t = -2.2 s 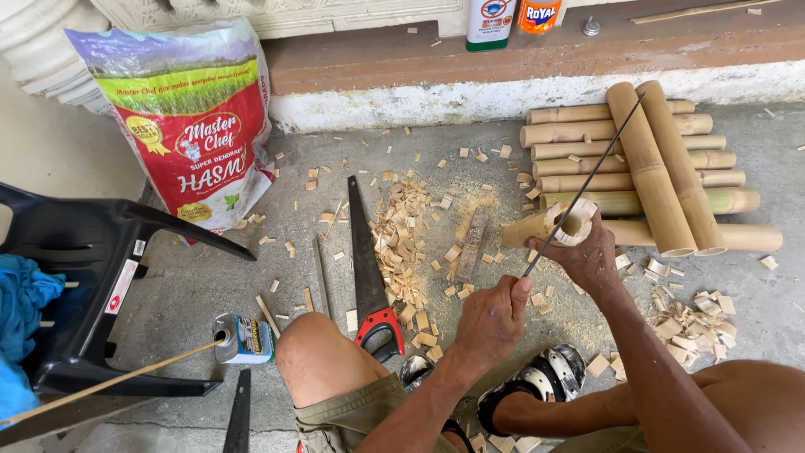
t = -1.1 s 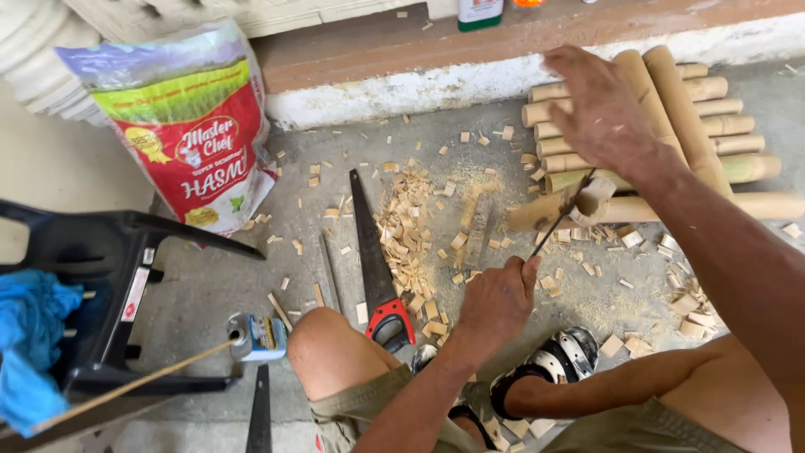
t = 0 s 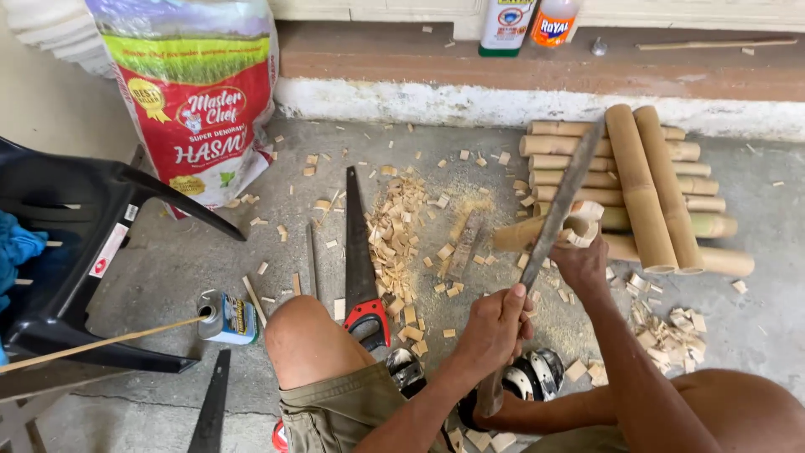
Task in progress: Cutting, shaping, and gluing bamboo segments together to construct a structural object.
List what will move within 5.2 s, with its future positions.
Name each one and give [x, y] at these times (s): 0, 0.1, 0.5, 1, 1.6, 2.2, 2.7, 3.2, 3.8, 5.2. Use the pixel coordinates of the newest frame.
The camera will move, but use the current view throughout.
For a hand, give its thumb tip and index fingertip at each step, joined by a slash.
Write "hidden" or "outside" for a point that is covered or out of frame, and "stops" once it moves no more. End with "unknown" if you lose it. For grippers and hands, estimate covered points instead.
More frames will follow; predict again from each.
machete: [538, 255] [525, 236] [521, 267] [517, 258] [508, 253] [519, 270] [526, 276] [524, 273] [376, 244] [309, 428]
notched bamboo tube: [553, 230] [557, 225] [557, 224] [562, 225] [557, 222] [561, 219] [567, 220] [569, 215] [566, 213] hidden
left hand: [517, 286]/[530, 314] [504, 290]/[522, 317] [500, 304]/[516, 339] [495, 298]/[514, 333] [488, 300]/[507, 334] [497, 310]/[513, 345] [502, 315]/[513, 353] [497, 312]/[506, 352] [373, 325]/[364, 345] outside
right hand: [532, 242]/[565, 220] [537, 238]/[563, 221] [540, 239]/[562, 221] [539, 238]/[555, 224] [557, 237]/[544, 227] [553, 230]/[562, 220] [549, 226]/[566, 213] [540, 217]/[568, 202] [528, 227]/[567, 204] unknown

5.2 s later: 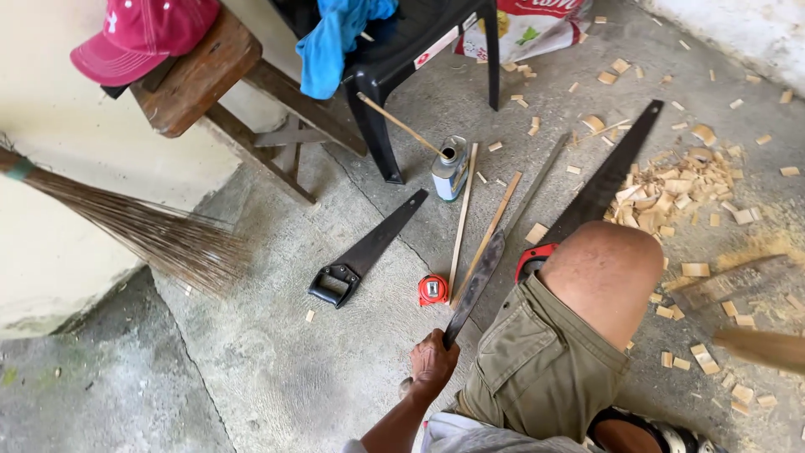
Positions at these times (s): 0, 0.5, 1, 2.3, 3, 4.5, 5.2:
machete: [468, 302] [411, 283] stops
long bamboo stick with green swab tip: [402, 126] [402, 126] [402, 126] [386, 115] [374, 138] [323, 229] [535, 216]
left hand: [453, 342]/[443, 342] [401, 317]/[393, 315] [417, 219]/[399, 215] [433, 131]/[437, 133] [415, 138]/[418, 143] [352, 205]/[360, 202] [524, 207]/[535, 208]

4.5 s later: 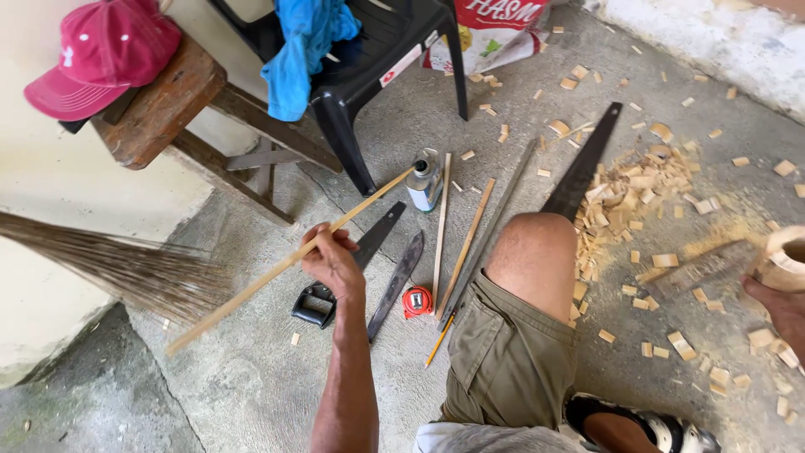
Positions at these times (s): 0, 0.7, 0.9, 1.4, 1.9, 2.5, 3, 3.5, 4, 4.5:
notched bamboo tube: [785, 264] [781, 297] [785, 308] [781, 310] [784, 319] [768, 322] [788, 318] [784, 322] [777, 312] [777, 316]
long bamboo stick with green swab tip: [296, 255] [464, 222] [534, 231] [724, 362] [641, 297] [708, 332] [602, 296] [673, 355] [684, 338] [626, 301]
left hand: [322, 228]/[331, 224] [487, 213]/[497, 213] [643, 255]/[653, 250] [803, 330]/outside [799, 321]/[790, 333] [802, 326]/[794, 333] [804, 326]/[758, 341] [804, 345]/[784, 362] outside/[795, 326] outside
right hand: [743, 282]/[754, 276] [738, 309]/outside [744, 316]/outside [747, 316]/outside [747, 321]/outside [739, 322]/[802, 295] [744, 326]/outside [740, 326]/outside [741, 318]/outside [743, 320]/outside

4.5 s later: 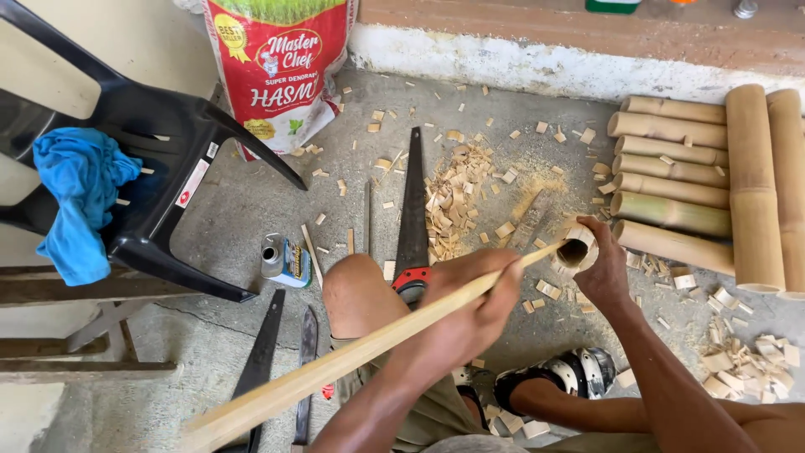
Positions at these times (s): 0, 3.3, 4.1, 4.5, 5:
notched bamboo tube: [574, 245] [589, 235] [590, 252] [593, 254] [596, 250]
long bamboo stick with green swab tip: [415, 322] [147, 376] [373, 292] [397, 293] [415, 317]
left hand: [519, 271]/[517, 273] [194, 316]/[197, 311] [403, 265]/[407, 261] [426, 270]/[426, 262] [442, 294]/[444, 283]
right hand: [559, 259]/[579, 221] [575, 251]/[585, 235] [565, 265]/[581, 230] [566, 268]/[581, 232] [569, 262]/[589, 225]

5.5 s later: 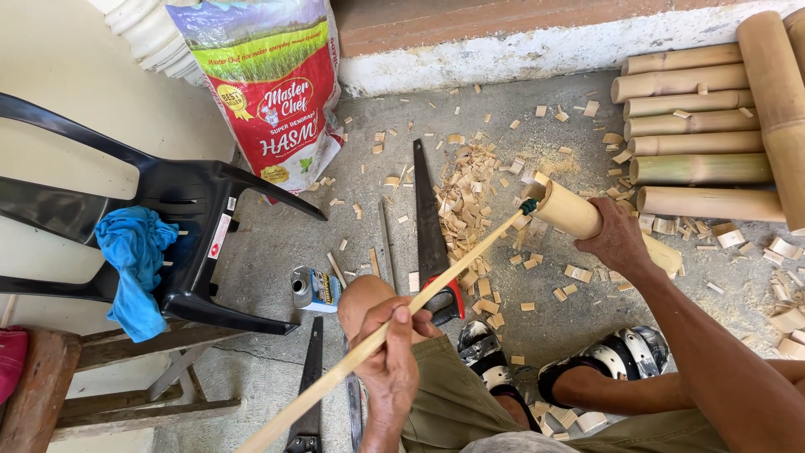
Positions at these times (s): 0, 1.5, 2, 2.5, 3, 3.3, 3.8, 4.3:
notched bamboo tube: [595, 226] [580, 198] [583, 201] [598, 196] [616, 192] [622, 189] [617, 190] [610, 195]
long bamboo stick with green swab tip: [392, 327] [369, 297] [369, 300] [382, 311] [374, 321] [383, 321] [381, 314] [370, 300]
left hand: [400, 310]/[407, 299] [379, 279]/[388, 270] [391, 275]/[397, 264] [413, 284]/[421, 273] [414, 291]/[421, 277] [412, 298]/[420, 286] [410, 288]/[417, 275] [428, 264]/[436, 252]
right hand: [575, 246]/[588, 205] [570, 236]/[595, 194] [570, 238]/[596, 195] [576, 237]/[601, 193] [586, 231]/[605, 198] [589, 228]/[607, 198] [587, 229]/[608, 198] [585, 232]/[601, 201]

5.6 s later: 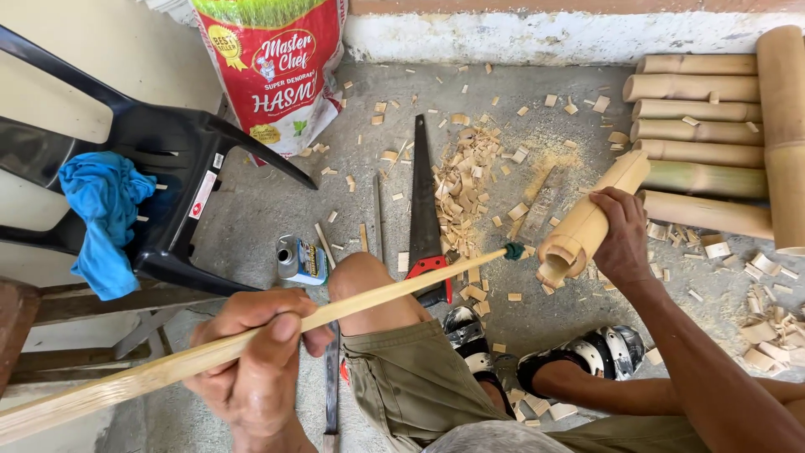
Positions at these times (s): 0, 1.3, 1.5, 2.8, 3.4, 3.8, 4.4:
notched bamboo tube: [594, 216] [597, 221] [588, 228] [637, 209] [659, 193] [630, 182] [623, 177]
long bamboo stick with green swab tip: [289, 327] [253, 304] [255, 298] [249, 269] [233, 277] [213, 289] [189, 307]
left hand: [289, 317]/[294, 307] [246, 300]/[247, 291] [240, 297]/[246, 290] [234, 266]/[247, 265] [216, 275]/[229, 274] [190, 290]/[199, 290] [171, 305]/[189, 307]
right hand: [575, 229]/[594, 195] [560, 236]/[594, 193] [555, 238]/[589, 197] [620, 201]/[584, 203] [641, 178]/[598, 194] [602, 169]/[563, 183] [602, 168]/[566, 186]

